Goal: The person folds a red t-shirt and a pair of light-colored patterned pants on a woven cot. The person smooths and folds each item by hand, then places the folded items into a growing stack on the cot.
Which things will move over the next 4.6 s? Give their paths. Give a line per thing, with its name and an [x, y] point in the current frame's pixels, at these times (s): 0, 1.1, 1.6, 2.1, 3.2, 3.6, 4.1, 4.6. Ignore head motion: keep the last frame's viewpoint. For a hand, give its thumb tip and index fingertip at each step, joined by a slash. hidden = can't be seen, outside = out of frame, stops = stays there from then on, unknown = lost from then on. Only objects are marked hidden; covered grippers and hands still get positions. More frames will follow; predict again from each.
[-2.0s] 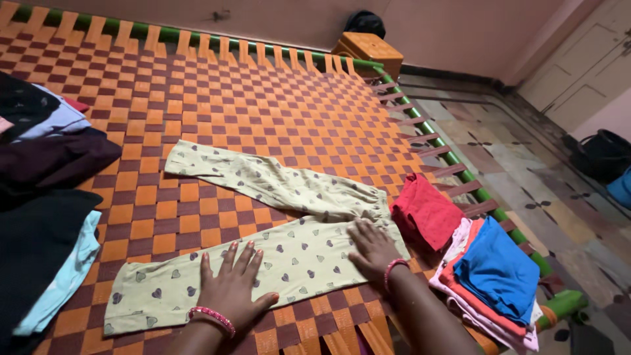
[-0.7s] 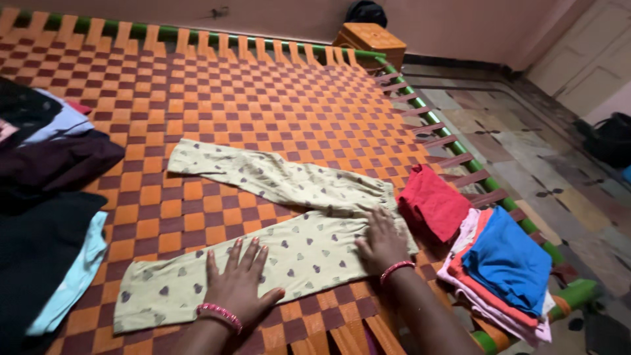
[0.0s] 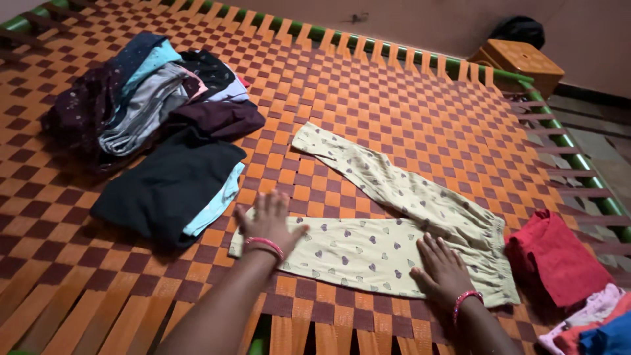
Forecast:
light green heart-patterned pants: [394, 227] [392, 224] [392, 223] [392, 220] [393, 224] [391, 222] [384, 219] [384, 219]
left hand: [307, 225]/[282, 194] [362, 274]/[364, 234] [363, 281]/[364, 244] [362, 283]/[363, 244] [295, 216]/[282, 193] [360, 248]/[344, 213] [313, 173]/[295, 156] [317, 148]/[308, 139]
right hand: [412, 271]/[420, 240] [398, 280]/[401, 247] [459, 269]/[475, 243] [450, 270]/[464, 243] [431, 267]/[441, 239] [433, 269]/[438, 240] [465, 249]/[478, 231] [459, 258]/[474, 237]

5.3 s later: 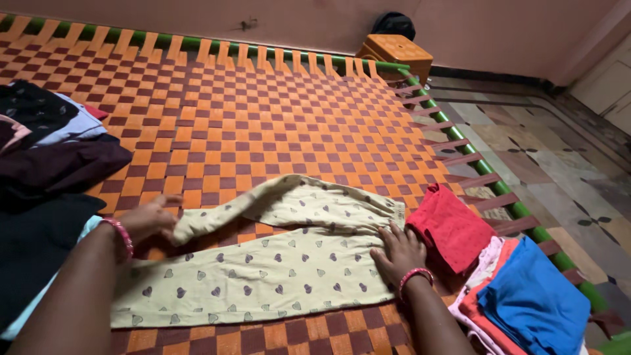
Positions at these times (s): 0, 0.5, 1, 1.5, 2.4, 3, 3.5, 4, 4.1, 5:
light green heart-patterned pants: [286, 251] [290, 252] [290, 256] [283, 271] [282, 272] [270, 269] [262, 278] [264, 284] [264, 284] [256, 282]
left hand: [179, 218]/[183, 197] [238, 230]/[228, 203] [204, 206]/[204, 210] [146, 278]/[153, 268] [154, 283]/[154, 266] [135, 298]/[83, 280] [114, 318]/[96, 314] [113, 297]/[91, 252] [113, 298]/[112, 254] [114, 270]/[116, 257]
right hand: [372, 252]/[382, 227] [372, 253]/[383, 228] [370, 251]/[381, 226] [381, 247]/[401, 214] [388, 254]/[401, 236] [391, 248]/[403, 237] [391, 259]/[402, 249] [391, 254]/[403, 235] [393, 248]/[400, 232] [368, 226]/[364, 211]

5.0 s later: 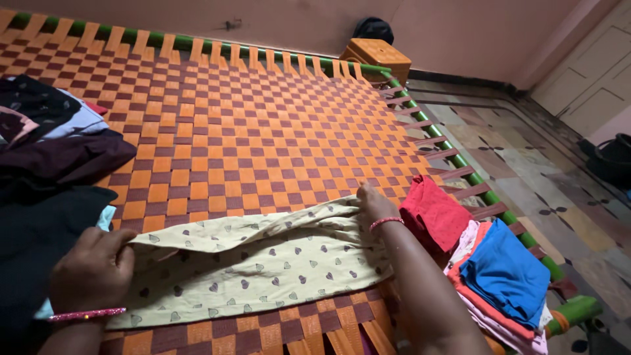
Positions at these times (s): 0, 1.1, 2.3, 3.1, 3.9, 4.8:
light green heart-patterned pants: [261, 261] [267, 260] [275, 274] [271, 274] [276, 266] [269, 271]
left hand: [128, 248]/[130, 236] [106, 271]/[114, 266] [126, 296]/[117, 287] [199, 303]/[195, 305] [256, 313]/[242, 267] [206, 279]/[181, 248]
right hand: [362, 210]/[359, 197] [400, 260]/[394, 251] [325, 294]/[317, 291] [278, 318]/[272, 314] [280, 303]/[259, 285] [251, 284]/[247, 247]

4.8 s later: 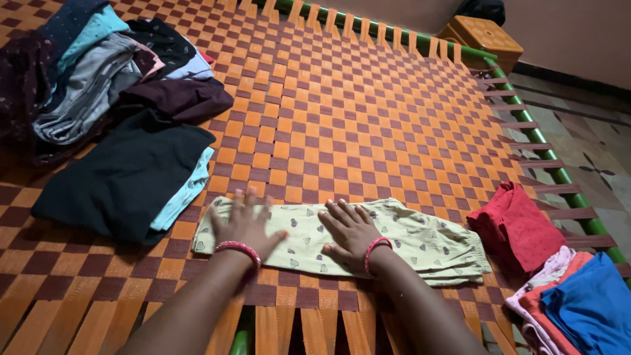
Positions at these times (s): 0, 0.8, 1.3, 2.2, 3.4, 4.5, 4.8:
light green heart-patterned pants: [340, 240] [341, 238] [336, 237] [329, 238] [330, 237] [325, 237] [323, 236]
left hand: [285, 231]/[266, 198] [337, 265]/[321, 216] [334, 261]/[316, 215] [330, 260]/[312, 214] [328, 269]/[320, 213] [426, 262]/[413, 216] [408, 259]/[402, 218]
right hand: [321, 246]/[321, 212] [368, 243]/[371, 208] [355, 236]/[361, 207] [423, 264]/[431, 231] [419, 249]/[423, 225] [421, 238]/[438, 209] [398, 244]/[401, 216]

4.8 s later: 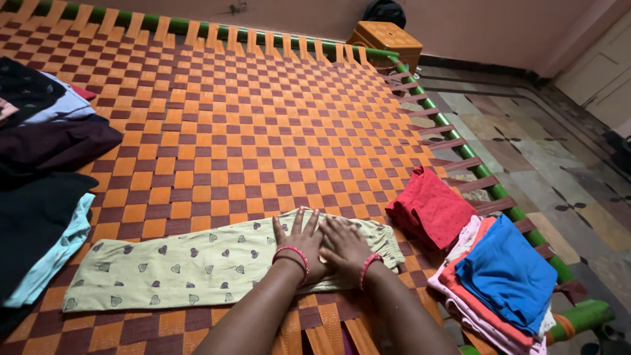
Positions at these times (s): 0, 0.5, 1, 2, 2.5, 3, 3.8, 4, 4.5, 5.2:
light green heart-patterned pants: [242, 259] [239, 261] [244, 258] [245, 259] [242, 256] [240, 261] [256, 255] [272, 250] stops
left hand: [328, 265]/[319, 223] [340, 268]/[320, 217] [328, 260]/[318, 215] [333, 265]/[314, 221] [331, 266]/[312, 220] [334, 256]/[315, 212] [298, 257]/[285, 217] [252, 257]/[238, 218] [170, 244]/[166, 217] [143, 243]/[121, 219]
right hand: [320, 251]/[322, 221] [338, 249]/[342, 222] [324, 251]/[326, 222] [352, 240]/[369, 215] [325, 246]/[330, 217] [335, 246]/[348, 216] [332, 244]/[333, 216] stops

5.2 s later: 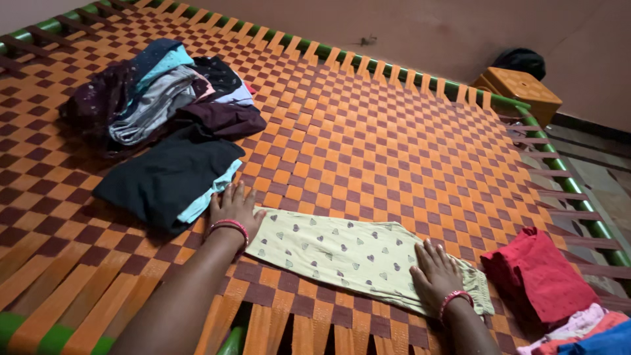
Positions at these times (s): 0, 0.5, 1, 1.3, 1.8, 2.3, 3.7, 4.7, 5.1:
light green heart-patterned pants: [355, 256] [344, 251] [335, 253] [333, 252] [329, 251] [331, 250] [349, 254] [377, 258] [376, 260]
left hand: [264, 209]/[253, 186] [388, 257]/[394, 230] [404, 261]/[405, 232] [404, 260]/[405, 232] [403, 260]/[404, 232] [401, 259]/[402, 231] [239, 218]/[227, 199] [337, 230]/[333, 212] [347, 275]/[346, 239]
right hand: [413, 268]/[419, 243] [415, 269]/[421, 245] [418, 270]/[430, 246] [440, 265]/[466, 248] [421, 272]/[439, 247] [408, 271]/[420, 246] [410, 269]/[424, 245] [406, 273]/[414, 246] [406, 274]/[414, 247]

